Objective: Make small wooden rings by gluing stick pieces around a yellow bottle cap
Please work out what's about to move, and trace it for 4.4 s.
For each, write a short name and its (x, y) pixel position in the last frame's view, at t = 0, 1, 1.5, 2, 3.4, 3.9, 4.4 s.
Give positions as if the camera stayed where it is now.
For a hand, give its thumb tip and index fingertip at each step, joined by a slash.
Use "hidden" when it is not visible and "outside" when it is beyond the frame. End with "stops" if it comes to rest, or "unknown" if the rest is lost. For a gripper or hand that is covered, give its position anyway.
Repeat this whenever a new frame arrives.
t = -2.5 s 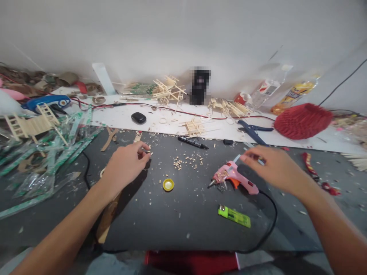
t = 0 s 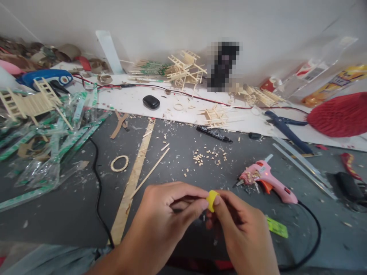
yellow bottle cap: (212, 201) (217, 209) (208, 215) (212, 213) hidden hidden (214, 214)
left hand: (207, 198)/(220, 203) (197, 216)/(212, 212) unknown
right hand: (210, 192)/(202, 206) (216, 197)/(211, 221) (206, 207)/(215, 236) (210, 204)/(211, 232) unknown

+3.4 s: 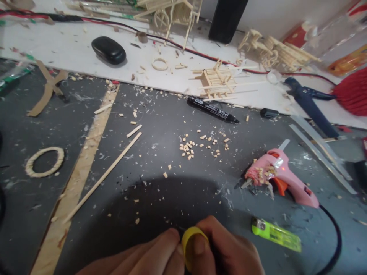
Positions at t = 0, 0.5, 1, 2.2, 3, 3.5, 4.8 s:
yellow bottle cap: hidden hidden (210, 267) outside hidden hidden hidden

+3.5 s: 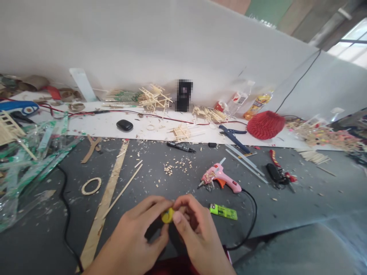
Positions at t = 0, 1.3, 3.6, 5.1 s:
yellow bottle cap: (168, 215) (171, 216) hidden (179, 212)
dark blue cutter: (232, 137) (232, 137) (232, 137) (250, 153)
long thin wooden stick: (123, 190) (123, 190) (123, 190) (140, 167)
left hand: (161, 216)/(175, 211) (167, 225)/(177, 210) unknown
right hand: (173, 208)/(170, 214) (182, 217)/(174, 228) (233, 187)/(230, 195) (236, 169)/(236, 172)

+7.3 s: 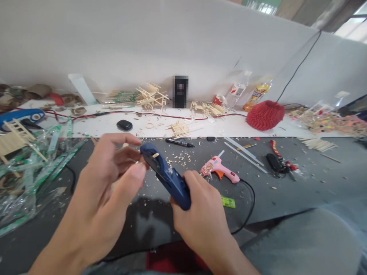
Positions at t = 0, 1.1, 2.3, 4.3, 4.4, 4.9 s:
dark blue cutter: (169, 177) (203, 205) (165, 153) (160, 152) (161, 153) (229, 129)
long thin wooden stick: hidden hidden hidden (130, 183) (135, 184) (139, 181)
right hand: (181, 197)/(183, 199) (214, 208)/(211, 200) (188, 164)/(183, 158) (171, 152)/(173, 147) (172, 153)/(174, 149) (229, 135)/(235, 133)

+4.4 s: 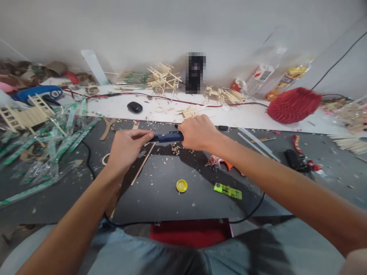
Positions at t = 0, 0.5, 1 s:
dark blue cutter: (170, 137) (247, 118) (250, 118)
left hand: (153, 132)/(151, 131) (154, 139)/(151, 142) (171, 158)/(171, 164)
right hand: (181, 138)/(184, 135) (246, 125)/(253, 123) (247, 119)/(251, 114)

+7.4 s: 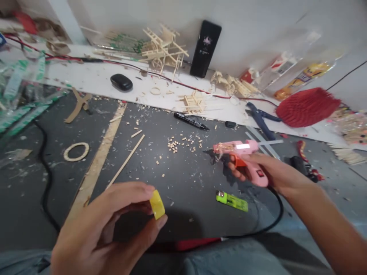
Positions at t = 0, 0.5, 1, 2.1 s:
yellow bottle cap: (157, 205) (142, 200) (144, 198) (146, 199)
left hand: (147, 214)/(148, 198) (139, 207)/(141, 194) (142, 205)/(145, 189) (145, 207)/(149, 185)
right hand: (239, 156)/(236, 167) (177, 185)/(171, 185) (168, 177)/(162, 179) (148, 199)/(145, 202)

